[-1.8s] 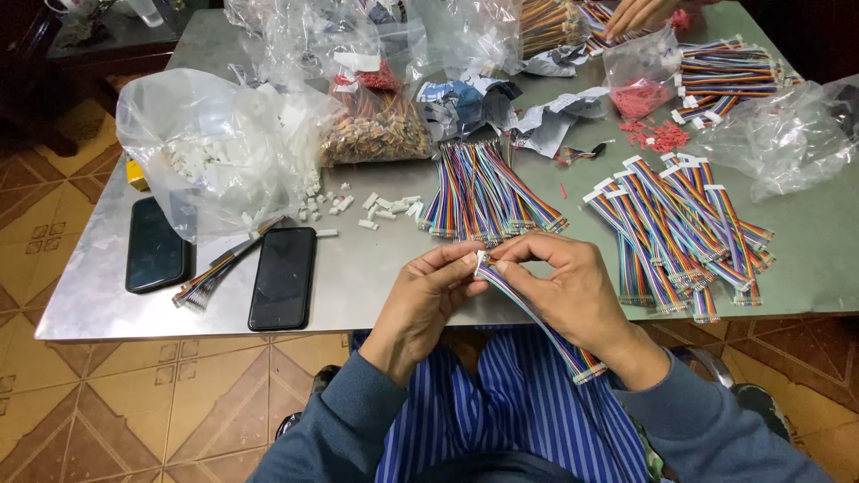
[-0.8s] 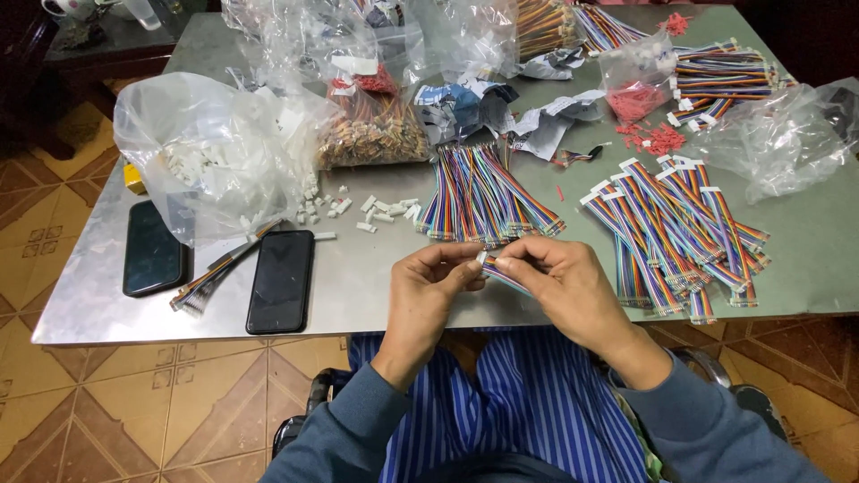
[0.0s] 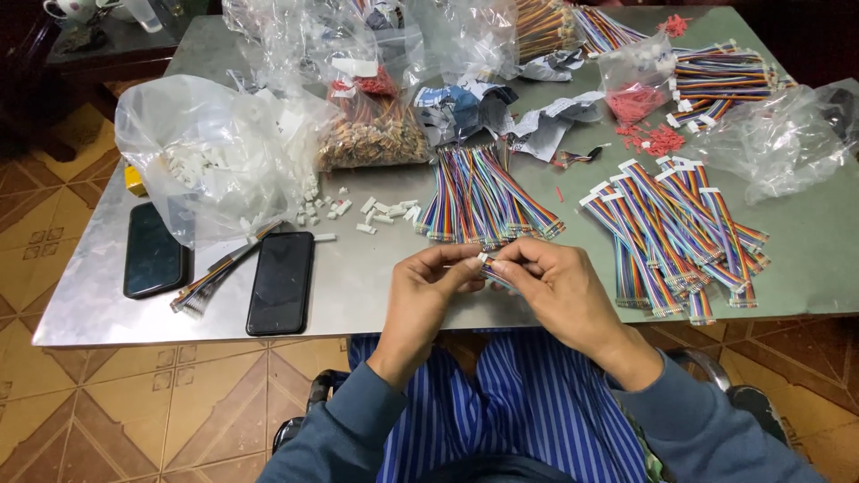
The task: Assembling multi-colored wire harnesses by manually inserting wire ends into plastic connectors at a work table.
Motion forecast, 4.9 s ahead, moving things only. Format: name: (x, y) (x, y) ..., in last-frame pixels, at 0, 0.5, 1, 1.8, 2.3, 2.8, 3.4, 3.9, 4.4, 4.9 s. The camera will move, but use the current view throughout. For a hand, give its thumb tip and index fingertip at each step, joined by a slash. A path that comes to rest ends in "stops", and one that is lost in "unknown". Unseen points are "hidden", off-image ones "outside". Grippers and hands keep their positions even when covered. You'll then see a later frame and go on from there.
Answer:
rainbow ribbon cable with white connector: (502, 279) (495, 280) (506, 290) (517, 308) (511, 309) (529, 300) hidden hidden hidden hidden
rainbow ribbon cable: hidden hidden hidden hidden hidden hidden (516, 192) (519, 197) (491, 205) (495, 206)
left hand: (480, 260)/(479, 248) (487, 256)/(495, 262) (479, 255)/(485, 268) (482, 252)/(478, 244) (485, 268)/(474, 238) (476, 257)/(465, 228) (461, 251)/(462, 232) (481, 255)/(473, 228) (478, 273)/(464, 227) (481, 272)/(462, 222)
right hand: (499, 264)/(489, 271) (494, 264)/(485, 275) (491, 266)/(485, 268) (488, 282)/(488, 282) (486, 281)/(484, 278) (495, 270)/(499, 269) (538, 225)/(545, 203) (500, 248)/(507, 248) (481, 271)/(483, 262) (479, 261)/(487, 263)

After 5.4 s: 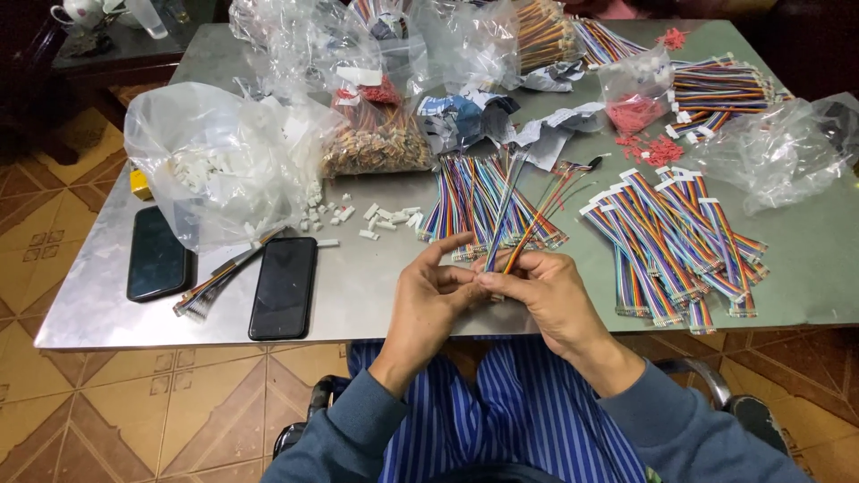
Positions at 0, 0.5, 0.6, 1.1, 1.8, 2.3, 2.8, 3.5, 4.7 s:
rainbow ribbon cable: (505, 235) (515, 242) (523, 251) (538, 269) (523, 315) (534, 300) (537, 298) (504, 265) (500, 267)
small white plastic connector: (369, 235) (369, 235) (369, 235) (369, 235) (369, 235) (365, 245) (361, 254) (468, 259) (476, 265)
left hand: (494, 286)/(474, 234) (502, 304)/(487, 244) (507, 311)/(494, 249) (527, 325)/(521, 276) (482, 265)/(477, 268) (414, 250)/(408, 228) (375, 251)/(372, 244) (463, 256)/(469, 245) (473, 261)/(473, 250)
right hand: (478, 276)/(484, 273) (492, 265)/(498, 266) (500, 255)/(507, 254) (524, 229)/(531, 237) (474, 296)/(486, 296) (490, 266)/(491, 267) (491, 272)/(493, 269) (484, 277)/(487, 278) (489, 275)/(506, 293)

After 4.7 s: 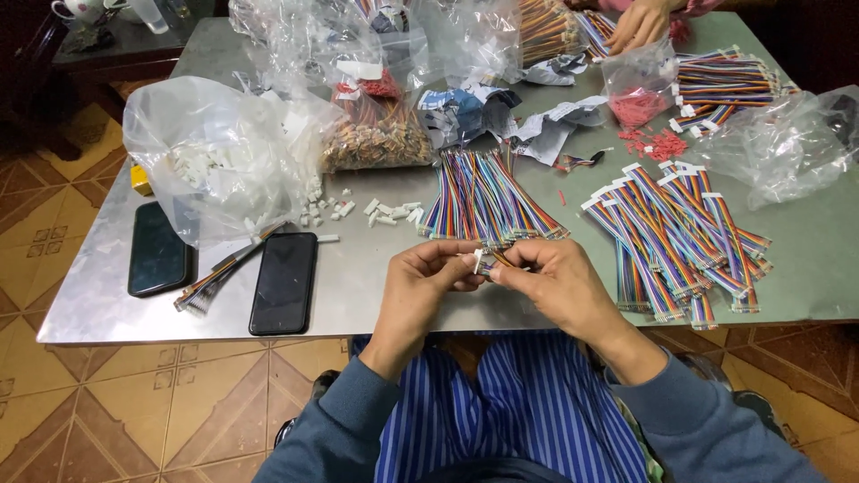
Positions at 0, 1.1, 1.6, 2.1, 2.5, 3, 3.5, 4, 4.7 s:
rainbow ribbon cable: (502, 263) (506, 264) (502, 263) (504, 262) (504, 265) (509, 269) (530, 289) (528, 275) (521, 238)
small white plastic connector: (478, 260) (477, 263) (478, 263) (479, 262) (478, 263) (455, 247) (454, 273) stops
left hand: (475, 257)/(475, 245) (478, 269)/(481, 247) (477, 269)/(481, 250) (477, 268)/(481, 249) (475, 268)/(479, 248) (455, 252)/(464, 232) (500, 279)/(492, 274) (523, 297)/(525, 300) (510, 284)/(514, 289)
right hand: (491, 270)/(508, 289) (494, 272)/(500, 279) (491, 271)/(493, 275) (493, 269)/(497, 282) (493, 278)/(494, 281) (498, 281)/(498, 279) (508, 239)/(510, 244) (531, 221)/(529, 228) (496, 277)/(505, 274)

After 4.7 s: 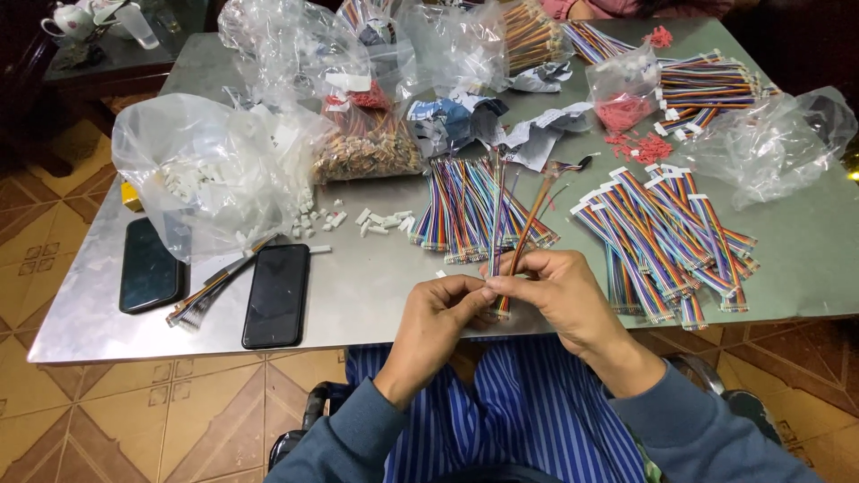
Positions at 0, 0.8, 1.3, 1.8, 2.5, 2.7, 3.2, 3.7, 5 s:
rainbow ribbon cable: (509, 244) (531, 282) (515, 327) (531, 336) (545, 297) (526, 289) (506, 268) (498, 267) (497, 275)
small white plastic connector: (442, 275) (442, 275) (442, 275) (442, 275) (442, 275) (444, 280) (464, 270) (466, 264) (474, 276)
left hand: (499, 290)/(504, 294) (520, 323)/(518, 335) (488, 275)/(482, 271) (493, 288)/(484, 285) (433, 284)/(436, 258) (440, 289)/(447, 273) (472, 280)/(465, 260) (463, 265)/(467, 250) (472, 284)/(472, 262)
right hand: (485, 283)/(495, 280) (522, 245)/(525, 243) (474, 301)/(485, 303) (485, 307)/(496, 311) (502, 264)/(512, 268) (499, 276)/(506, 281) (492, 277)/(503, 288) (484, 275)/(487, 285) (487, 285)/(493, 290)

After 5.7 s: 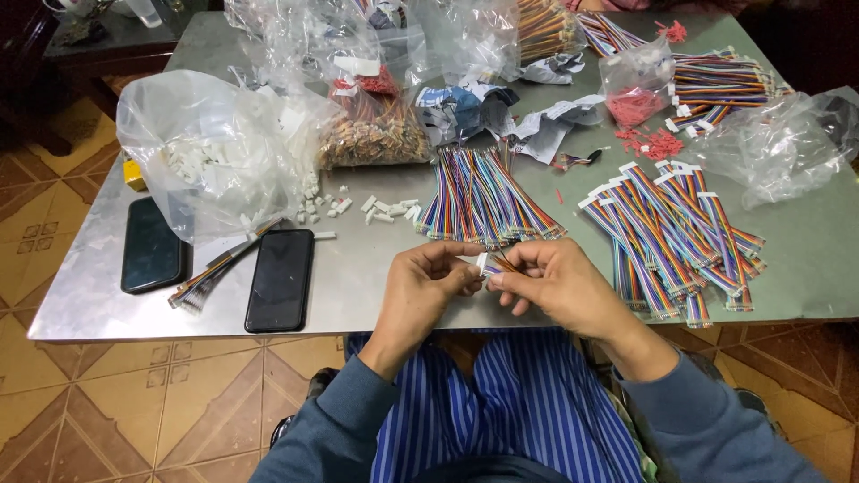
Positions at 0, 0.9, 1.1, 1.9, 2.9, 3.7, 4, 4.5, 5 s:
rainbow ribbon cable: (499, 267) (498, 260) (495, 259) (539, 265) (497, 230) (520, 267) (506, 329) (512, 334) (528, 336)
small white plastic connector: (482, 263) (480, 257) (480, 253) (541, 191) (498, 153) (492, 192) (454, 266) hidden hidden
left hand: (478, 270)/(482, 250) (475, 249)/(481, 250) (480, 252)/(487, 259) (554, 333)/(541, 316) (499, 294)/(496, 301) (517, 299)/(494, 250) (488, 267)/(483, 254) (491, 272)/(482, 273) (499, 278)/(493, 279)
right hand: (494, 281)/(497, 284) (492, 267)/(487, 274) (487, 265)/(480, 273) (539, 212)/(530, 211) (494, 268)/(497, 270) (513, 212)/(520, 220) (481, 281)/(486, 279) (480, 292)/(490, 296) (490, 293)/(499, 299)

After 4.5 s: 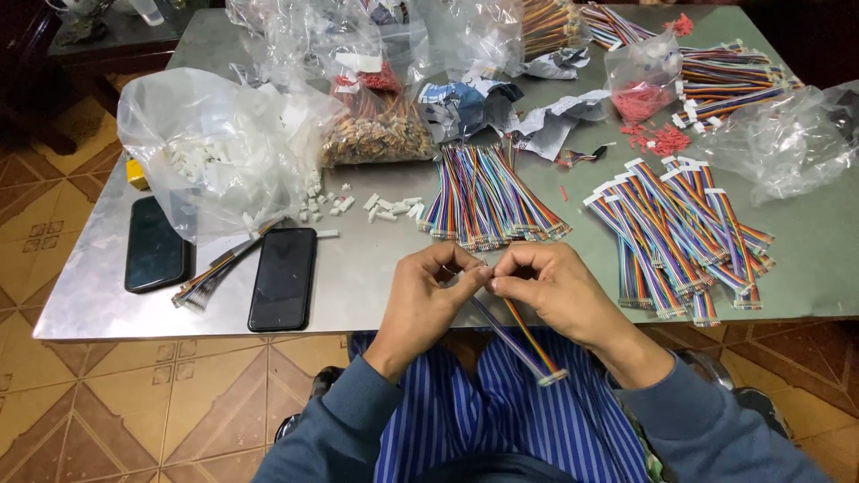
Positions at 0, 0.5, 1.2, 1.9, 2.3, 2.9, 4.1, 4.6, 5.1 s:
rainbow ribbon cable: (517, 333) (533, 335) (531, 317) (543, 309) (534, 303) (534, 301) (544, 304) (517, 280) (513, 276)
small white plastic connector: hidden hidden (464, 296) (480, 278) (482, 264) (484, 265) (494, 262) stops
left hand: (495, 270)/(486, 272) (503, 277)/(497, 278) (493, 267)/(491, 266) (484, 268)/(481, 257) (479, 259)/(484, 246) (479, 260)/(485, 246) (499, 271)/(492, 245) stops
right hand: (484, 291)/(495, 295) (494, 292)/(503, 298) (494, 275)/(490, 277) (510, 261)/(506, 262) (501, 265)/(500, 270) (504, 261)/(504, 272) (516, 271)/(512, 273) (509, 260)/(500, 270) (507, 262)/(502, 260)

